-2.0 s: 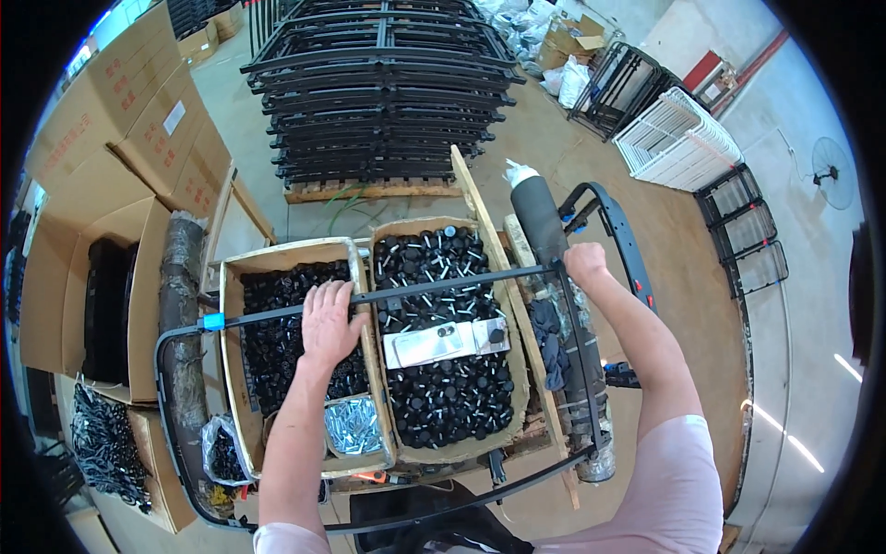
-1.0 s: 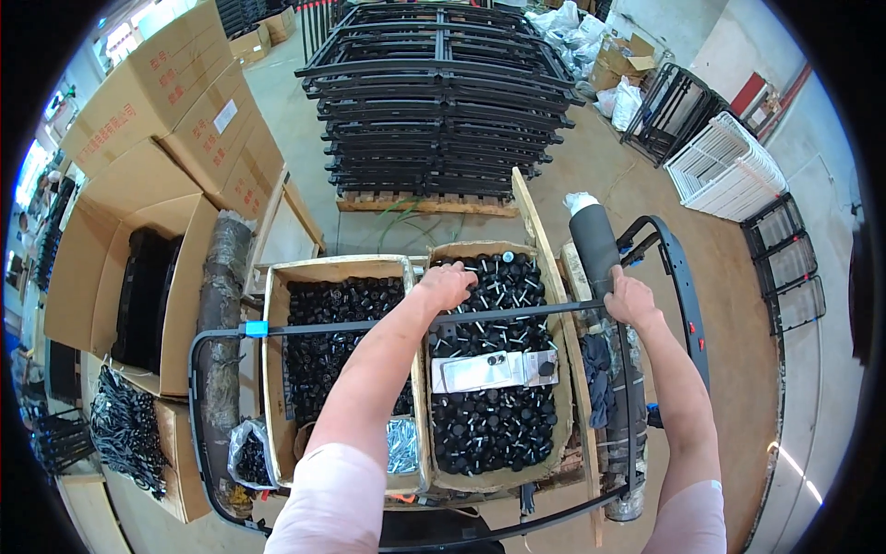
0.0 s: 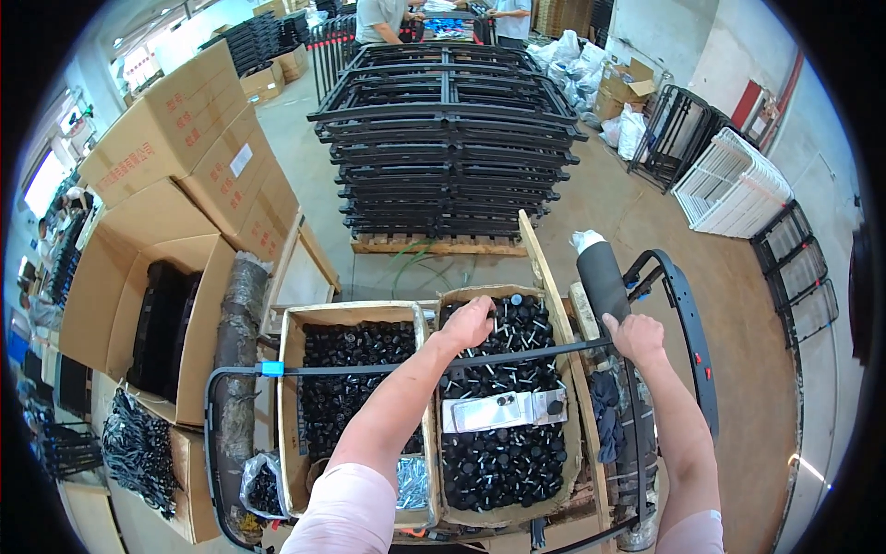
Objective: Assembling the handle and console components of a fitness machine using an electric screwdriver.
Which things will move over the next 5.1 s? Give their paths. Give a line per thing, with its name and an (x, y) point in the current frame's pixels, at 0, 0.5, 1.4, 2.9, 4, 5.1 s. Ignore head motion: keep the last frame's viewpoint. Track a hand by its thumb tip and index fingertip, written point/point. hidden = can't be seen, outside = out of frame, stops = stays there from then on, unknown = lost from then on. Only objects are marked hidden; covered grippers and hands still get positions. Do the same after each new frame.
black metal treadmill frame: (460, 443) (441, 443) (453, 407) (451, 411) (454, 405) (438, 412)
black round foot with threaded stud: hidden (456, 430) (471, 498) (466, 505) (460, 507) (434, 496)
black round foot with threaded stud: hidden (464, 437) (474, 508) (470, 514) (465, 517) (437, 499)
left hand: (490, 321)/(489, 308) (462, 432)/(468, 420) (476, 498)/(481, 489) (473, 506)/(477, 496) (466, 508)/(470, 500) (442, 504)/(437, 492)
right hand: (611, 323)/(632, 332) (617, 322)/(630, 317) (623, 314)/(630, 291) (614, 324)/(631, 317) (619, 314)/(630, 313) (567, 341)/(586, 340)

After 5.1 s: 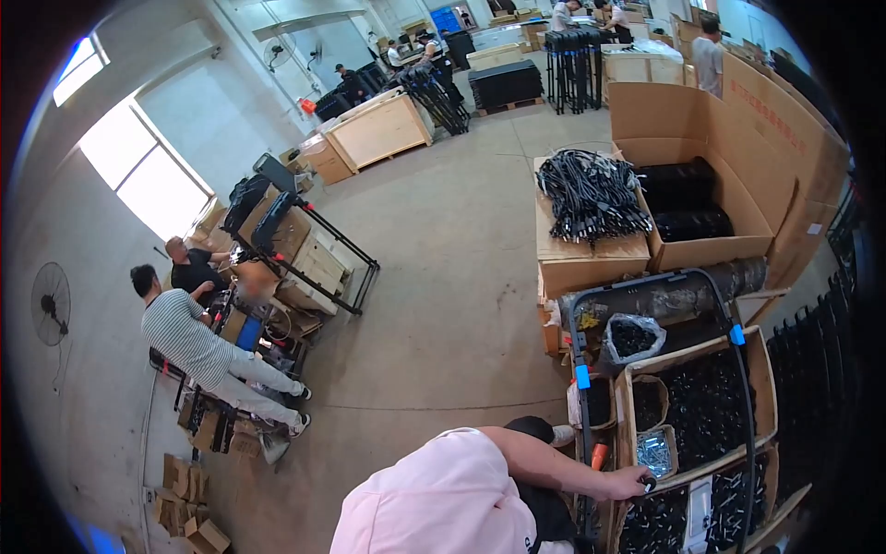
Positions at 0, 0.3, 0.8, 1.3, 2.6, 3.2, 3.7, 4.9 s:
black round foot with threaded stud: (648, 482) (653, 486) (676, 502) (762, 466) (761, 449) stops
black round foot with threaded stud: (645, 485) (652, 484) (640, 467) (609, 463) (584, 502) (587, 516) stops
left hand: (643, 491)/(649, 483) (652, 499)/(655, 492) (632, 469)/(645, 470) (622, 458)/(619, 473) (576, 511)/(593, 508) (574, 518)/(591, 525) (580, 523)/(591, 521) (580, 521)/(597, 520)
right hand: (735, 548)/outside (637, 518)/(653, 505) (678, 506)/(688, 504) (755, 474)/(767, 463) (759, 446)/(752, 464) (759, 452)/(763, 447) (758, 443)/(761, 449) (759, 448)/(764, 455)

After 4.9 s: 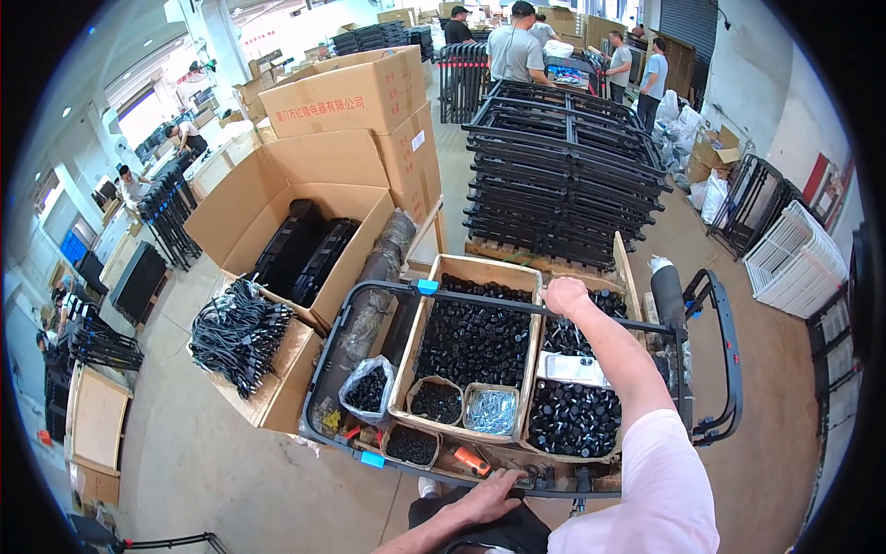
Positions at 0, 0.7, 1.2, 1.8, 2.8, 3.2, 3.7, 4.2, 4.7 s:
right hand: (546, 299)/(556, 293) (548, 300)/(554, 296) (548, 292)/(556, 288) (561, 310)/(566, 300) (545, 298)/(561, 293) (548, 313)/(565, 296) (569, 305)/(572, 302) (569, 297)/(570, 295) (565, 303)/(567, 302)

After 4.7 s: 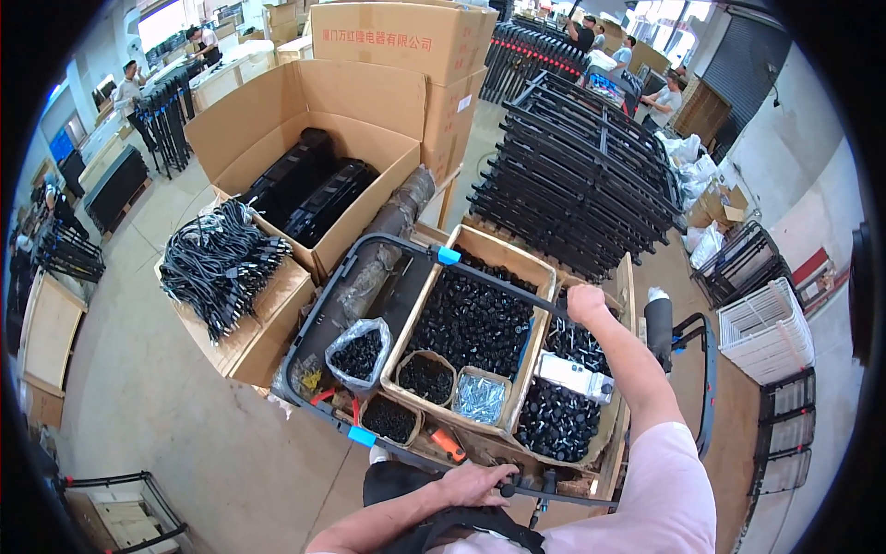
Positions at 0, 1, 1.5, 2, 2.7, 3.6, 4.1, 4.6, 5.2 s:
black metal treadmill frame: (501, 388) (501, 388) (501, 388) (500, 387) (501, 378) (484, 379) (490, 381) (494, 382) (502, 385)
black power cord: hidden hidden hidden (202, 285) (154, 208) (408, 424) (410, 436) (408, 420) (394, 411)
left hand: (507, 503)/(515, 468) (515, 501)/(517, 470) (413, 399)/(413, 372) (205, 269)/(204, 284) (168, 237)/(169, 221) (395, 447)/(392, 439) (396, 452)/(388, 444) (399, 439)/(390, 432) (390, 431)/(378, 427)
right hand: (574, 306)/(575, 306) (557, 301)/(565, 291) (520, 459)/(517, 440) (518, 473)/(537, 485) (528, 504)/(543, 492) (522, 499)/(525, 490) (526, 506)/(530, 497) (507, 491)/(521, 483) (535, 487)/(539, 496)

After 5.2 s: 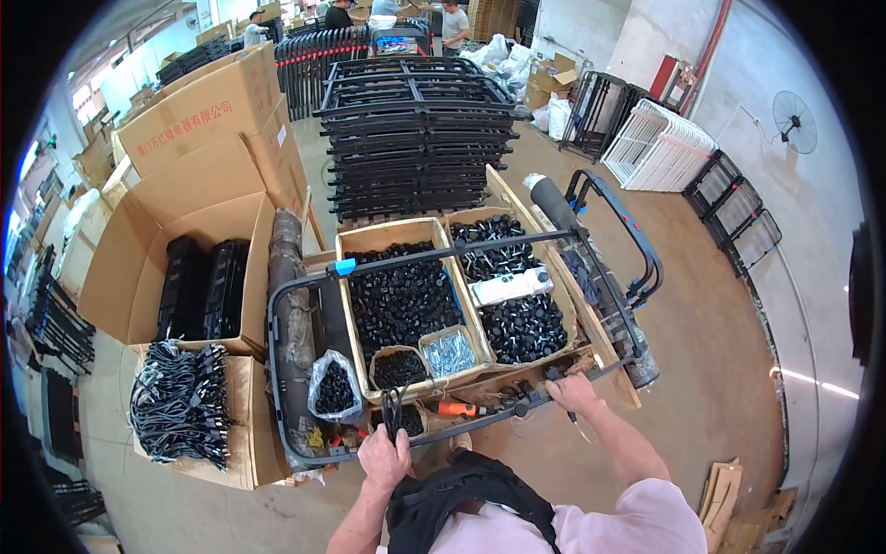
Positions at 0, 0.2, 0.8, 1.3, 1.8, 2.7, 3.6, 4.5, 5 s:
black power cord: (392, 415) (387, 416) (423, 393) (455, 415) (500, 460) (475, 484) (390, 502) (357, 487) (352, 486)
left hand: (402, 433)/(391, 437) (398, 431)/(391, 436) (419, 409)/(435, 417) (436, 444)/(442, 463) (417, 478)/(416, 460) (456, 471)/(467, 463) (373, 485)/(388, 486) (349, 467)/(356, 478) (342, 466)/(353, 473)
right hand: (546, 389)/(557, 393) (539, 379)/(547, 381) (435, 300)/(419, 309) (535, 278)/(523, 281) (517, 385)/(495, 377) (492, 485)/(479, 484) (398, 506)/(395, 508) (363, 493)/(362, 489) (357, 491)/(357, 490)

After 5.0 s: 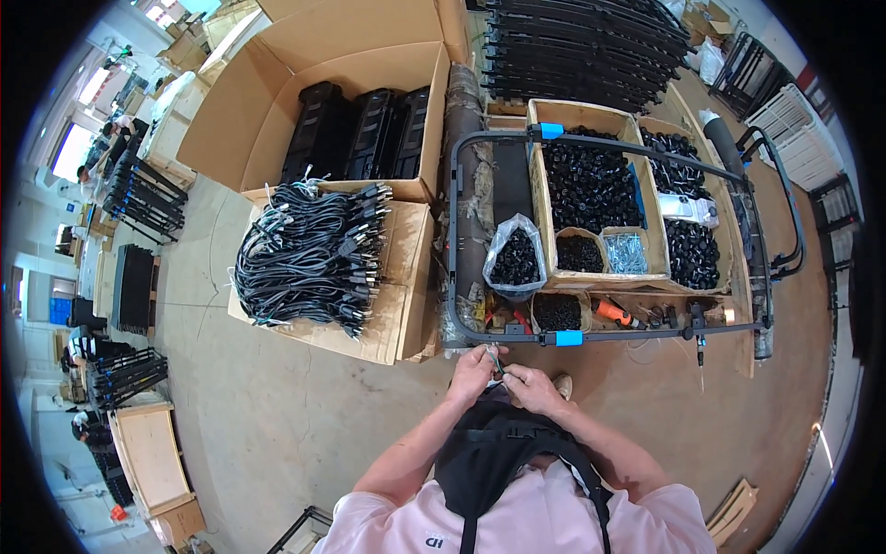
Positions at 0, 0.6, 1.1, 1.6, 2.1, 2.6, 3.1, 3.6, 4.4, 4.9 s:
black power cord: (500, 371) (498, 357) (502, 363) (496, 351) (497, 301) (482, 307) (479, 302) (481, 301) (487, 295) (486, 307)
small black plastic cord clip: hidden hidden hidden hidden hidden hidden hidden hidden (521, 240) (480, 348)
left hand: (497, 347)/(504, 357) (483, 377)/(473, 364) (507, 392)/(508, 393) (494, 388)/(500, 394) (486, 363)/(492, 361) (490, 347)/(496, 349) (495, 349)/(499, 352) (495, 347)/(499, 351) (501, 343)/(506, 346) (500, 349)/(503, 343)
right hand: (506, 379)/(502, 377) (502, 358)/(494, 362) (503, 354)/(498, 357) (490, 321)/(495, 326) (513, 246)/(503, 257) (473, 288)/(485, 299) (464, 274)/(475, 280) (471, 279)/(470, 279) (517, 245)/(525, 245) (481, 358)/(485, 345)

